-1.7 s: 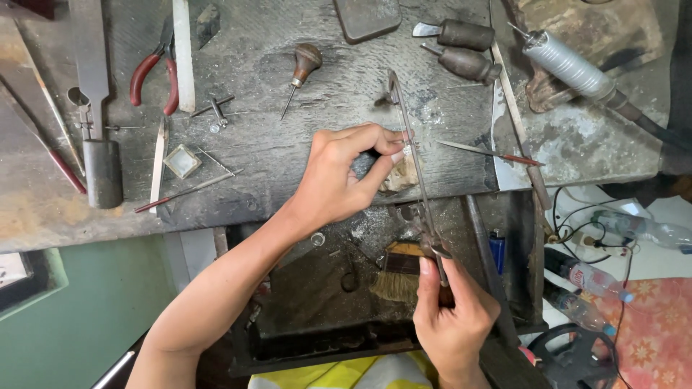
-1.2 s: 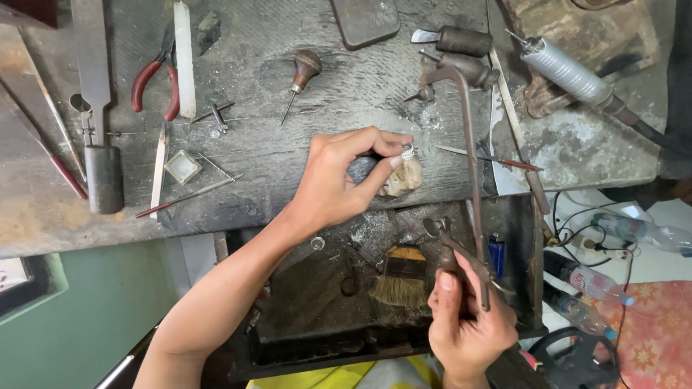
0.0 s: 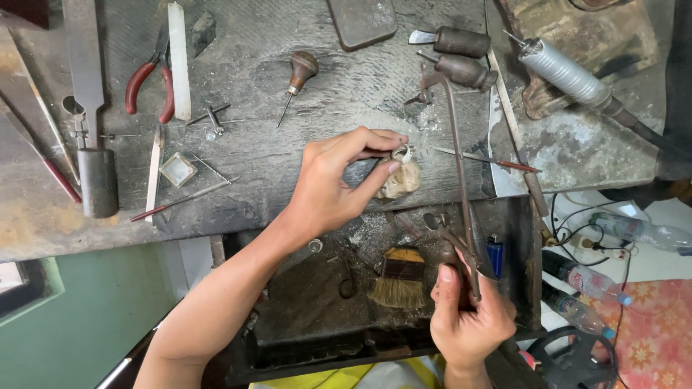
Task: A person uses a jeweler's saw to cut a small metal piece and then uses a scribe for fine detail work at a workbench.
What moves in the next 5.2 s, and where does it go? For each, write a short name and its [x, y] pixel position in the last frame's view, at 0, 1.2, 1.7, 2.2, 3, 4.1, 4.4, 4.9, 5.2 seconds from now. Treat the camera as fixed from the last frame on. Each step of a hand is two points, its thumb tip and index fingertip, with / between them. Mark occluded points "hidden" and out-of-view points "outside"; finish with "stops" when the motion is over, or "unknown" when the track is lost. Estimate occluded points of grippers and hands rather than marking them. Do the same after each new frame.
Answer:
jeweler's saw: [463, 188] [524, 194] [425, 347] [369, 320] [400, 251] [410, 238] stops
silver ring: [400, 153] [396, 162] [396, 162] [391, 157] [380, 156] [367, 271] [367, 224] [366, 108] [371, 111]
thin red-handled scribe: [488, 160] [488, 160] [488, 160] [488, 160] [488, 160] [488, 160] [468, 155] [435, 147] [435, 142]
left hand: [397, 164]/[395, 151] [402, 175]/[389, 142] [402, 174]/[387, 141] [393, 166]/[378, 136] [379, 159]/[362, 133] [377, 283]/[375, 255] [396, 274]/[410, 253] [387, 115]/[373, 95] [387, 121]/[377, 96]
right hand: [451, 268]/[457, 249] [507, 270]/[529, 243] [482, 334]/[475, 306] [408, 305]/[397, 282] [431, 266]/[438, 244] [477, 186]/[471, 163] [490, 170]/[459, 150] [450, 162]/[434, 150] [454, 162]/[437, 147]

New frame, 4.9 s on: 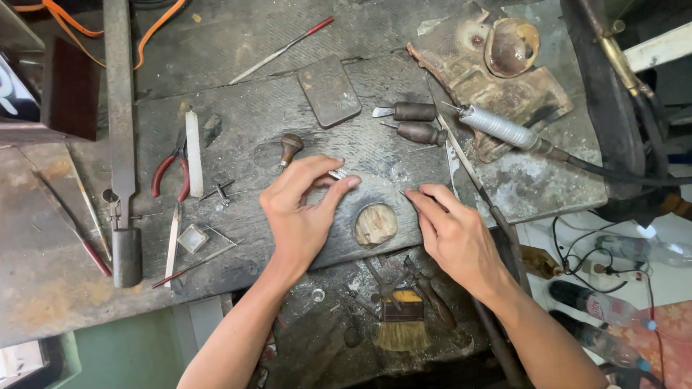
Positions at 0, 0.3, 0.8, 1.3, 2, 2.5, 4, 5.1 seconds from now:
silver ring: [338, 174] [343, 176] [345, 170] [358, 184] [381, 200] [388, 204] stops
thin red-handled scribe: [409, 196] [408, 191] [407, 187] [405, 187] [405, 186] [411, 209] [398, 212] [409, 203]
left hand: [356, 177]/[342, 164] [358, 182]/[346, 164] [352, 178]/[344, 158] [366, 191]/[360, 178] [390, 206]/[387, 193] [390, 212]/[398, 204] stops
right hand: [420, 207]/[405, 199] [424, 207]/[407, 196] [422, 204]/[406, 193] [421, 202]/[404, 190] [423, 201]/[406, 189] [425, 217]/[410, 208] [416, 220]/[397, 214] [432, 219]/[410, 205]

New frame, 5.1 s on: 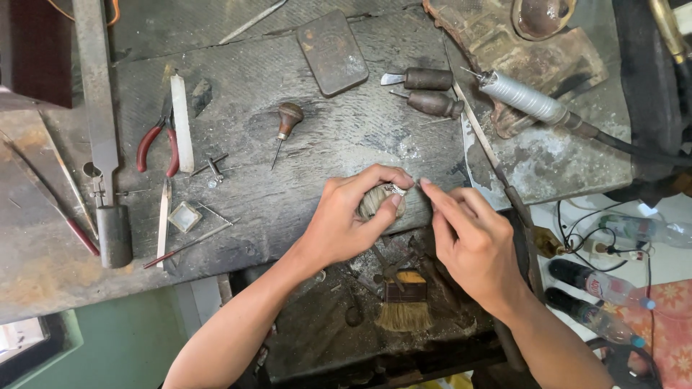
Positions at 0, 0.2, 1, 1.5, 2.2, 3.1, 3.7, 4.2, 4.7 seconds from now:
silver ring: [398, 190] [381, 169] [353, 150] [359, 155] [358, 154] [359, 154] [359, 155] [359, 156] [399, 189]
thin red-handled scribe: [418, 184] [419, 174] [400, 162] [402, 163] [401, 164] [401, 163] [402, 164] [403, 165] [433, 204]
left hand: [396, 195]/[407, 185] [379, 176]/[388, 161] [357, 157]/[356, 142] [365, 161]/[363, 147] [364, 161]/[362, 147] [364, 162]/[363, 147] [365, 162]/[364, 149] [365, 163]/[364, 148] [402, 197]/[403, 183]
right hand: [444, 202]/[421, 186] [439, 188]/[421, 177] [411, 171]/[402, 165] [417, 173]/[407, 167] [411, 173]/[406, 168] [410, 171]/[404, 168] [412, 172]/[406, 168] [411, 172]/[407, 169] [443, 208]/[435, 207]

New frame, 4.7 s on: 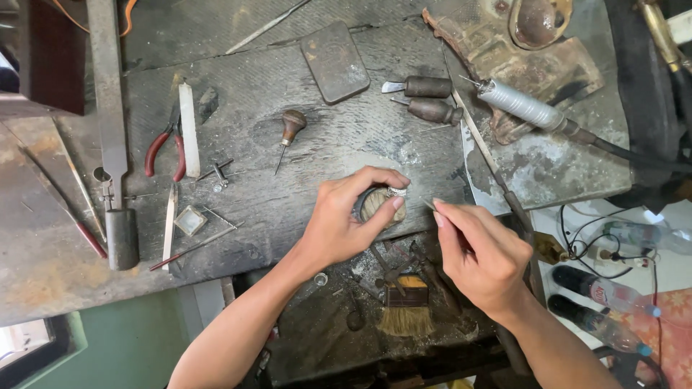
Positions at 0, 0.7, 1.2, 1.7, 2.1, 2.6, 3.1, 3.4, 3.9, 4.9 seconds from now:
silver ring: [398, 191] [403, 195] [401, 195] [400, 195] [399, 194] [398, 194] [396, 193] [396, 193] [395, 194] [341, 148]
thin red-handled scribe: [431, 206] [414, 198] [410, 197] [408, 197] [407, 197] [407, 196] [405, 196] [408, 194] [404, 185] [398, 170]
left hand: [401, 200]/[402, 186] [402, 203]/[411, 191] [405, 202]/[412, 192] [407, 200]/[411, 192] [405, 198]/[407, 191] [402, 199]/[407, 190] [402, 200]/[403, 193] [402, 204]/[405, 192] [398, 202]/[401, 190] [345, 154]/[343, 142]
right hand: [441, 210]/[433, 209] [431, 207]/[418, 199] [431, 208]/[415, 200] [431, 208]/[412, 200] [429, 210]/[407, 202] [430, 212]/[406, 199] [426, 210]/[403, 201] [429, 197]/[411, 192] [372, 83]/[353, 73] [408, 177]/[401, 174]

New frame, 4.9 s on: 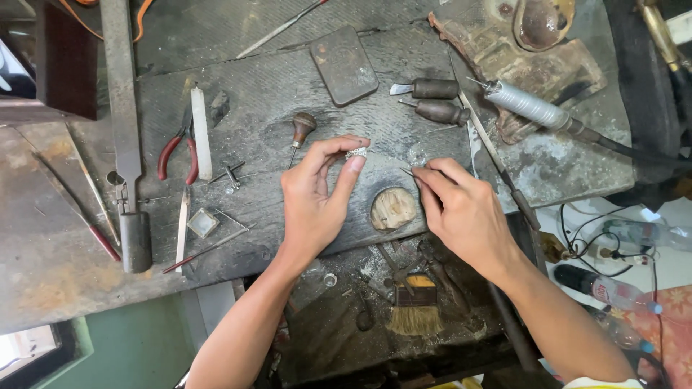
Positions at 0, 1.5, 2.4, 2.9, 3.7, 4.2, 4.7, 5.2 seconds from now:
silver ring: [357, 152] [414, 192] [416, 196] [416, 196] [418, 198] [361, 155] [366, 160] [368, 161]
thin red-handled scribe: [410, 173] [425, 196] [424, 198] [424, 199] [450, 182] [423, 175] [420, 170] [419, 167]
left hand: [360, 158]/[358, 146] [417, 201]/[424, 187] [422, 202]/[425, 193] [422, 201]/[426, 194] [423, 205]/[427, 196] [368, 160]/[364, 150] [372, 163]/[368, 154] [374, 165]/[371, 156]
right hand: [421, 179]/[413, 177] [445, 206]/[430, 198] [445, 209]/[429, 201] [446, 209]/[430, 203] [462, 186]/[448, 180] [439, 190]/[426, 181] [434, 183]/[422, 176] [431, 176]/[422, 171]

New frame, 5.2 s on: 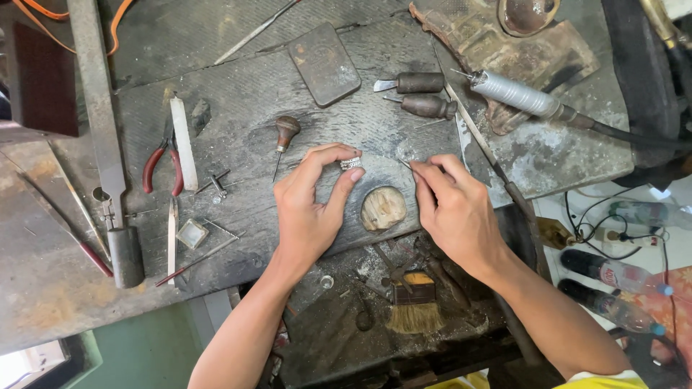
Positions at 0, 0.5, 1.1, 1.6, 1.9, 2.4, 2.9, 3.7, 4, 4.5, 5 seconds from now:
silver ring: [350, 163] [350, 164] [349, 164] [360, 168] [402, 188] [408, 194] [407, 195] [406, 195] [406, 195] [405, 195] [369, 168]
thin red-handled scribe: [407, 164] [403, 168] [383, 160] [401, 164] [430, 187] [423, 196] [420, 200] [416, 200] [416, 199] [433, 181] [422, 163]
left hand: [357, 167]/[352, 158] [359, 167]/[353, 158] [357, 169]/[352, 158] [367, 175]/[363, 162] [408, 198]/[409, 184] [412, 203]/[418, 190] [411, 205]/[419, 193] [410, 205]/[419, 195] [412, 203]/[419, 193] [406, 201]/[414, 190] [369, 174]/[369, 160]
right hand: [419, 174]/[410, 168] [418, 176]/[409, 176] [399, 171]/[388, 166] [417, 173]/[401, 168] [445, 190]/[429, 186] [440, 204]/[425, 197] [438, 211]/[423, 202] [439, 211]/[420, 199] [434, 208]/[418, 198] [452, 191]/[435, 181] [434, 170]/[422, 163]

